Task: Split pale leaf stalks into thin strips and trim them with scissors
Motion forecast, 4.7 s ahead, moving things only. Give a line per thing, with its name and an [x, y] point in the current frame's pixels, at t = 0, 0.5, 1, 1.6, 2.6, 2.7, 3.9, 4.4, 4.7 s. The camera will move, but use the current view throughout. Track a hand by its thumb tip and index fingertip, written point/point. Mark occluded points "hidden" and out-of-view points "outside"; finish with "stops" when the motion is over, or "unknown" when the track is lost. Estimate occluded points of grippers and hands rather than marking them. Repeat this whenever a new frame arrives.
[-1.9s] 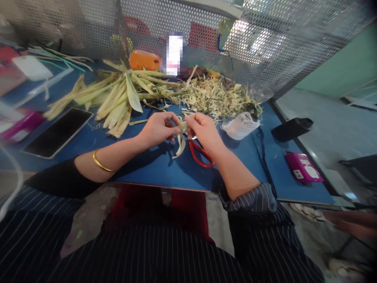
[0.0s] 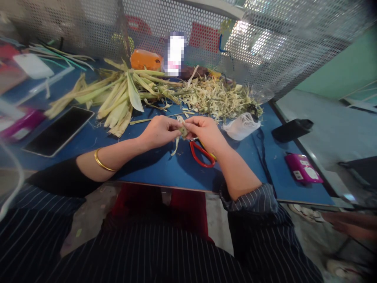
pale crossed leaf strips: [183, 130] [188, 142] [187, 141] [180, 124] [178, 120] [178, 120] [178, 119] [185, 130] [184, 137]
left hand: [181, 134]/[185, 135] [183, 146]/[189, 148] [188, 146]/[181, 151] [185, 127]/[181, 132] [182, 125]/[178, 128] [183, 125]/[179, 127] [181, 119]/[178, 119] [190, 132]/[184, 135] [189, 136]/[184, 140]
right hand: [183, 124]/[184, 125] [190, 119]/[191, 124] [187, 117]/[189, 122] [189, 119]/[189, 122] [174, 133]/[174, 135] [174, 134]/[174, 136] [183, 121]/[185, 129] [187, 117]/[192, 125] [188, 117]/[190, 116]

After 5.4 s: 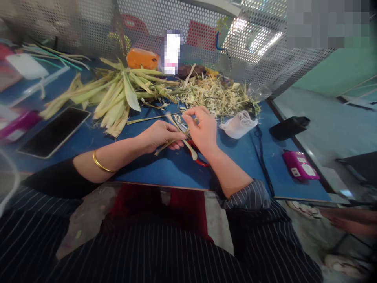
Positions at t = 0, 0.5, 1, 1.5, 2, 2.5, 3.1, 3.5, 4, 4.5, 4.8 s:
pale crossed leaf strips: [186, 134] [175, 119] [173, 117] [176, 118] [175, 119] [184, 131] [182, 143] [177, 123] [182, 128] [174, 119] [175, 120]
left hand: [188, 136]/[184, 141] [178, 123]/[175, 122] [174, 118]/[176, 117] [177, 117]/[174, 121] [175, 113]/[173, 123] [185, 132]/[179, 138] [188, 144]/[181, 150] [181, 116]/[179, 127] [184, 128]/[183, 133] [176, 120]/[176, 118] [176, 122]/[174, 117]
right hand: [185, 116]/[185, 119] [173, 134]/[173, 137] [175, 129]/[173, 125] [179, 123]/[184, 134] [190, 107]/[186, 122] [190, 112]/[194, 108] [179, 120]/[181, 127] [203, 103]/[203, 110] [190, 113]/[188, 119] [173, 133]/[171, 134] [174, 133]/[172, 138]

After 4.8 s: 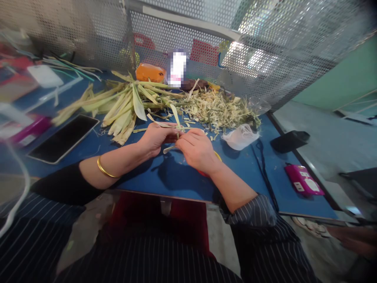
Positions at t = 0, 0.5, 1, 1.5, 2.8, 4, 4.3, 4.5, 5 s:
pale crossed leaf strips: [180, 130] [177, 125] [183, 134] [186, 129] [184, 132] [185, 148] [182, 134] [180, 131] [179, 128]
left hand: [181, 133]/[179, 128] [179, 121]/[181, 122] [189, 132]/[186, 133] [185, 136]/[187, 125] [183, 131]/[187, 129] [192, 152]/[185, 159] [183, 137]/[181, 142] [179, 135]/[178, 136] [186, 133]/[185, 133]
right hand: [179, 144]/[177, 148] [189, 125]/[184, 133] [194, 122]/[192, 128] [183, 132]/[185, 133] [182, 135]/[184, 139] [183, 133]/[186, 137] [191, 133]/[188, 137] [187, 135]/[185, 139] [175, 144]/[171, 144]

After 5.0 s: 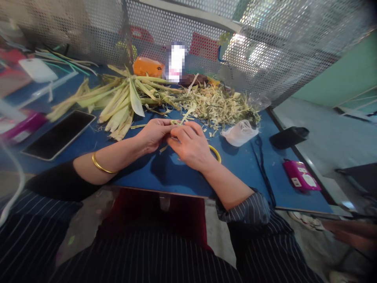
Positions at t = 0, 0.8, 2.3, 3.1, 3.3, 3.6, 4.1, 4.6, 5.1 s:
pale crossed leaf strips: [177, 123] [178, 125] [178, 124] [180, 123] [180, 123] [182, 124] [184, 130] [187, 143] [187, 148]
left hand: [184, 129]/[183, 129] [180, 124]/[179, 122] [182, 128]/[178, 129] [183, 126]/[181, 126] [182, 127]/[179, 125] [181, 129]/[180, 127] [181, 134]/[182, 132] [184, 147]/[187, 148] [191, 153]/[185, 157]
right hand: [173, 140]/[169, 140] [186, 125]/[186, 131] [188, 126]/[185, 128] [197, 117]/[194, 119] [187, 124]/[187, 122] [187, 126]/[185, 129] [187, 129]/[187, 124] [190, 126]/[188, 130] [185, 126]/[185, 133]

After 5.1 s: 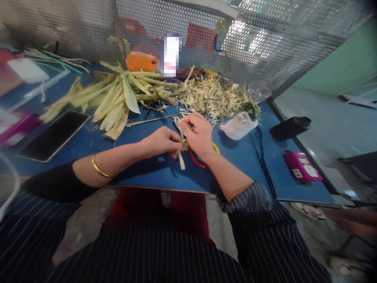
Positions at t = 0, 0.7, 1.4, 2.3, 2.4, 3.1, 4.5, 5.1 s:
pale crossed leaf strips: [184, 143] [176, 125] [173, 119] [173, 119] [173, 118] [176, 121] [185, 136] [175, 116]
left hand: [188, 149]/[182, 153] [182, 128]/[179, 133] [178, 123]/[175, 127] [176, 118]/[173, 117] [175, 116]/[172, 116] [179, 123]/[177, 122] [186, 140]/[183, 145] [181, 120]/[180, 120]
right hand: [181, 122]/[182, 128] [186, 120]/[185, 115] [170, 137]/[167, 135] [169, 140]/[165, 139] [175, 127]/[176, 118] [182, 121]/[182, 130] [184, 119]/[187, 127] [177, 124]/[181, 133]

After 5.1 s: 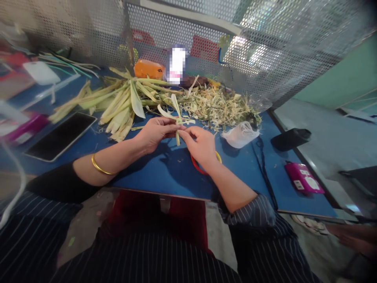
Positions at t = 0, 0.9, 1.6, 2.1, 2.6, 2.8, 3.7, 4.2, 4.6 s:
pale crossed leaf strips: [180, 123] [179, 127] [183, 131] [184, 134] [186, 135] [184, 134] [182, 130] [179, 129] [178, 125]
left hand: [185, 126]/[184, 127] [179, 129]/[180, 126] [183, 133]/[180, 134] [186, 133]/[175, 141] [187, 138]/[180, 143] [186, 138]/[184, 141] [184, 125]/[185, 135] [182, 126]/[179, 132] [180, 130]/[181, 125]
right hand: [181, 130]/[185, 139] [182, 130]/[185, 132] [189, 130]/[190, 141] [186, 127]/[188, 134] [189, 125]/[192, 134] [193, 121]/[193, 123] [202, 116]/[199, 118] [190, 126]/[190, 130] [178, 139]/[175, 137]

